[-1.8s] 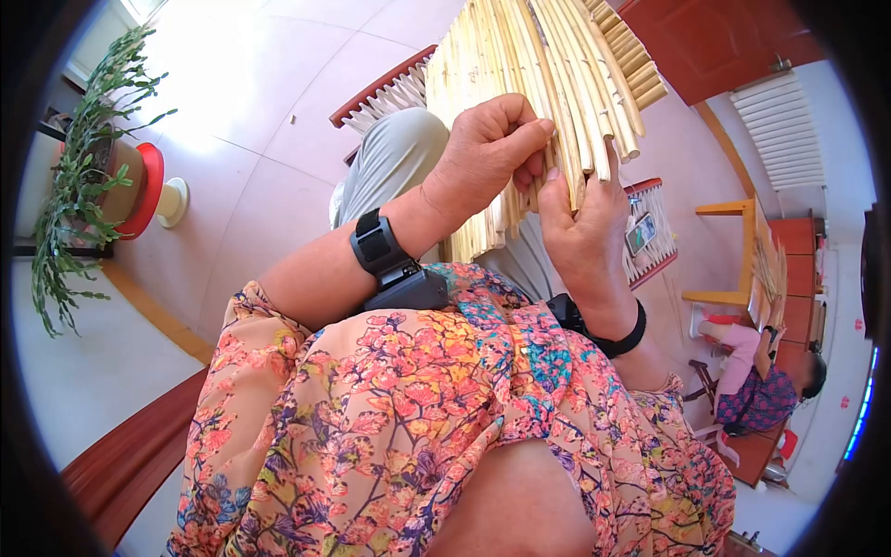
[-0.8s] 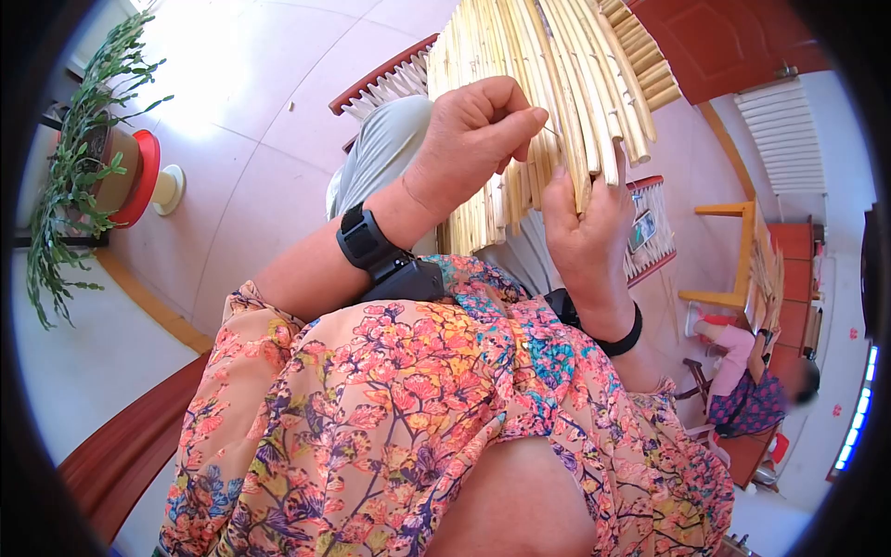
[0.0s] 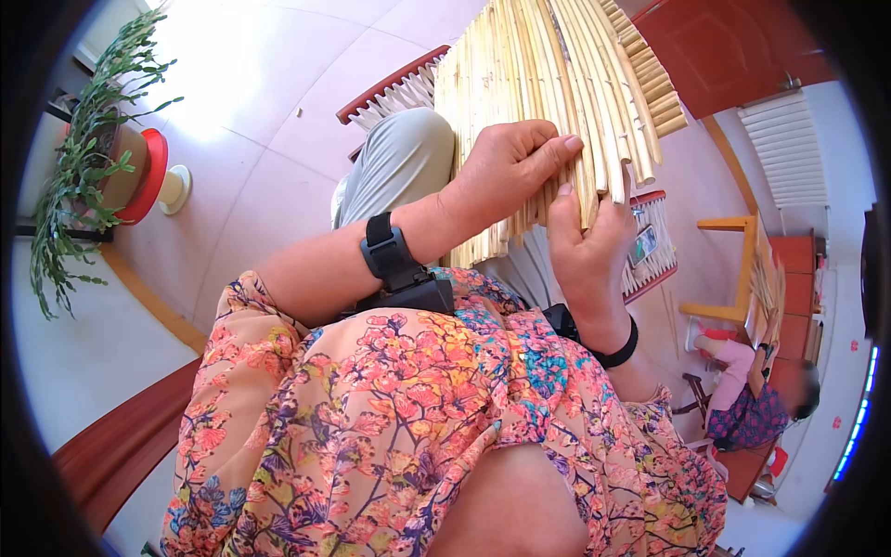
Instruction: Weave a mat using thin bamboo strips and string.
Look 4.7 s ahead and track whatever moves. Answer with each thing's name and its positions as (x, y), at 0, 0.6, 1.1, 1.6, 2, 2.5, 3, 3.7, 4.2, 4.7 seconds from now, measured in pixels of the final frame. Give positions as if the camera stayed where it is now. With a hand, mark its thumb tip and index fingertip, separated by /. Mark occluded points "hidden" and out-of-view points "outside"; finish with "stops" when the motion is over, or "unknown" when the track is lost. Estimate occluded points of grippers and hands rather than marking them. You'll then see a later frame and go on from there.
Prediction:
woven mat of pale bamboo strips: (543, 103) (546, 103) (545, 107) (549, 106) (553, 108) (558, 117) (577, 82) (565, 125) (533, 16) outside
needle threaded with string: (581, 149) (578, 149) (574, 146) (574, 147) (581, 153) (461, 25) (607, 211) (552, 232) (599, 41) (718, 102)
left hand: (575, 138)/(559, 165) (574, 139)/(561, 171) (570, 136)/(553, 173) (569, 137)/(553, 175) (575, 141)/(554, 173) (455, 14)/(447, 57) (612, 251)/(559, 220) (589, 130)/(624, 141) outside outside
right hand: (563, 189)/(586, 149) (568, 192)/(585, 155) (565, 190)/(588, 152) (566, 193)/(587, 153) (575, 193)/(597, 152) (589, 190)/(605, 170) (574, 231)/(599, 181) (543, 273)/(548, 251) (578, 75)/(581, 51) (760, 93)/(743, 62)

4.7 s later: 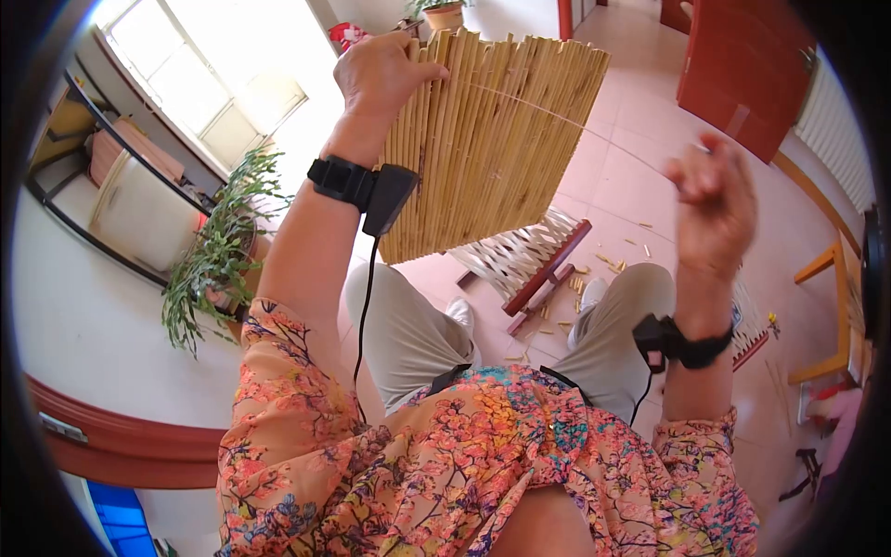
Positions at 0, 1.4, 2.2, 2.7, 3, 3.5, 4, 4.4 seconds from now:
woven mat of pale bamboo strips: (487, 139) (486, 190) (489, 192) (490, 190) (488, 193) (487, 190) (485, 178) (482, 178)
needle threaded with string: (668, 175) (804, 336) (775, 425) (780, 421) (796, 410) (607, 260) (464, 175) (463, 176)
left hand: (450, 69)/(411, 55) (435, 169)/(416, 157) (439, 146)/(415, 146) (442, 137)/(412, 148) (441, 139)/(416, 149) (423, 130)/(417, 142) (423, 129)/(415, 144) (419, 129)/(406, 150)
right hand: (705, 136)/(677, 118) (830, 334)/(830, 329) (808, 452)/(796, 456) (814, 446)/(800, 452) (826, 437)/(807, 455) (663, 214)/(648, 210) (479, 180)/(476, 189) unknown

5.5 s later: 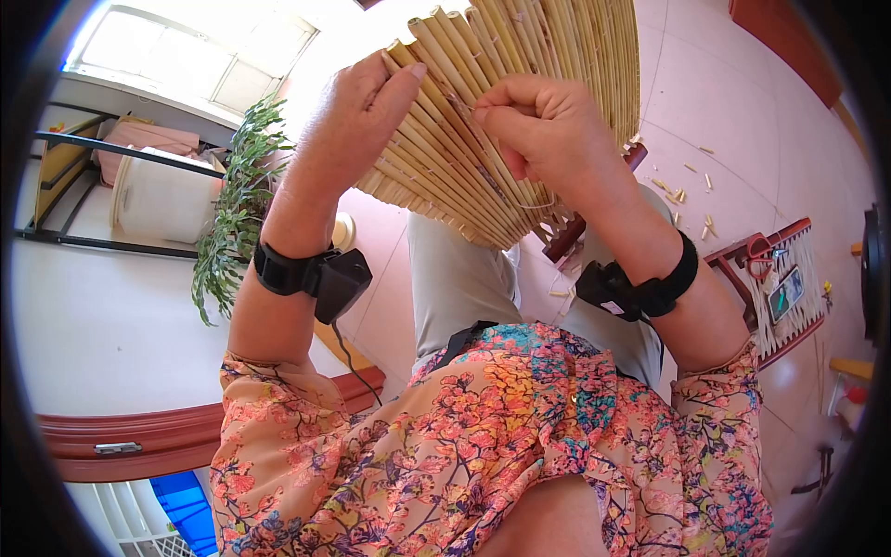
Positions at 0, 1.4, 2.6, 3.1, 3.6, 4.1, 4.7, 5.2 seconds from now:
woven mat of pale bamboo strips: (501, 111) (614, 194) (628, 191) (597, 154) (601, 191) (626, 214) (626, 219) (629, 221)
needle threaded with string: (469, 110) hidden hidden (588, 177) (614, 214) hidden hidden hidden
left hand: (418, 61)/(408, 88) (589, 352)/(613, 235) (590, 321)/(603, 224) (540, 257)/(520, 170) (558, 280)/(557, 191) (595, 347)/(627, 269) (605, 344)/(631, 279) (604, 345)/(642, 286)
right hand: (487, 111)/(482, 123) (695, 266)/(693, 243) (676, 242)/(665, 222) (609, 189)/(600, 185) (632, 232)/(621, 226) (689, 293)/(681, 259) (687, 299)/(683, 270) (695, 289)/(691, 262)

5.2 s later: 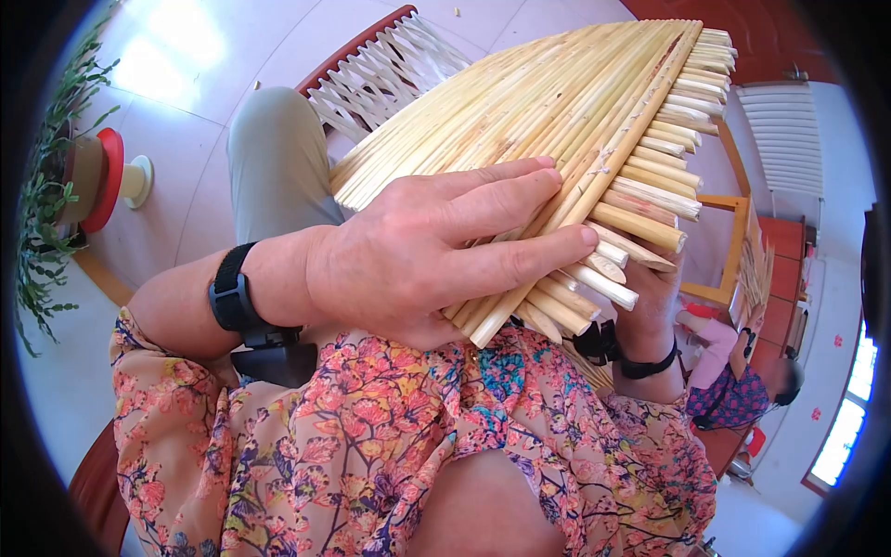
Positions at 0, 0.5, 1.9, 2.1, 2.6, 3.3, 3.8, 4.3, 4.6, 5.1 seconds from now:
woven mat of pale bamboo strips: (557, 142) (582, 97) (424, 7) (368, 8) (412, 11) (428, 6) (420, 7) (426, 4) (452, 8) (451, 7)
needle threaded with string: hidden hidden (428, 8) (676, 94) (730, 190) (690, 194) (686, 197) (707, 245) (715, 196) (393, 34)
left hand: (509, 294)/(573, 226) (454, 214)/(556, 139) outside outside outside outside outside outside outside outside
right hand: (604, 228)/(605, 199) (581, 155)/(572, 135) (480, 4)/(450, 52) (685, 122)/(639, 138) (754, 219)/(749, 194) (710, 206)/(706, 191) (704, 217)/(698, 198) (733, 256)/(733, 255) (732, 187)/(730, 175) (426, 58)/(402, 61)

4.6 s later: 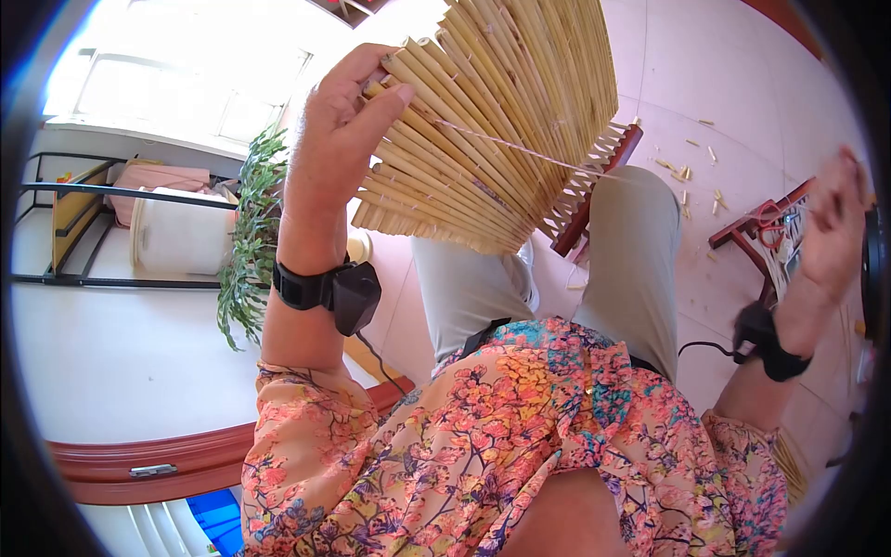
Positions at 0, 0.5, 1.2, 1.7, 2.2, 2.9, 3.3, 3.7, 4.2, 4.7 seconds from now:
woven mat of pale bamboo strips: (494, 118) (490, 120) (497, 120) (502, 121) (482, 159) (554, 167) (559, 168) (564, 161) stops
needle threaded with string: (833, 181) (469, 151) (468, 143) (472, 142) (561, 179) hidden hidden hidden hidden hidden
left hand: (407, 85)/(416, 61) (415, 87)/(422, 61) (425, 88)/(432, 68) (436, 94)/(442, 69) (421, 348)/(459, 100) (574, 299)/(572, 214) (570, 288)/(580, 231) (576, 284)/(570, 216) (570, 292)/(568, 210) (569, 291)/(570, 213)
right hand: (841, 158)/(835, 144) (495, 160)/(487, 165) (498, 153)/(486, 156) (490, 147)/(480, 152) (575, 193)/(562, 193) (675, 215)/(668, 187) (681, 226)/(670, 199) (672, 222)/(662, 186) (669, 223)/(657, 177) (660, 209)/(650, 167)

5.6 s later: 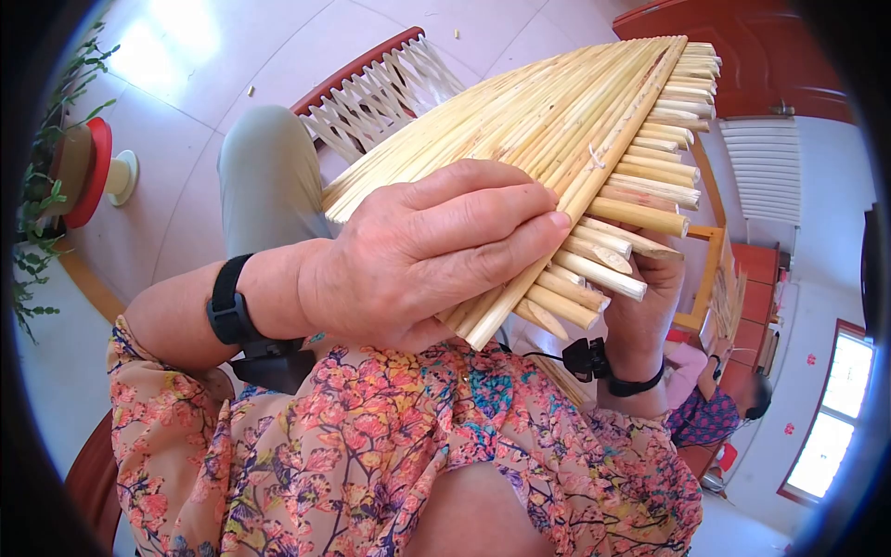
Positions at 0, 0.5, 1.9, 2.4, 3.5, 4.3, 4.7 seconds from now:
woven mat of pale bamboo strips: (550, 146) (545, 145) (544, 186) (543, 228) (584, 209) (511, 164) (400, 170)
needle threaded with string: hidden hidden hidden hidden hidden (504, 128) (407, 194)
left hand: (499, 286)/(552, 219) (503, 292)/(556, 222) (511, 320)/(584, 271) (488, 338)/(584, 307) (513, 275)/(582, 247) (408, 100)/(473, 114) (296, 197)/(343, 200)
right hand: (603, 234)/(606, 196) (607, 232)/(607, 201) (604, 271)/(615, 226) (602, 299)/(602, 271) (564, 239)/(583, 214) (508, 223)/(481, 191) (526, 254)/(528, 224)

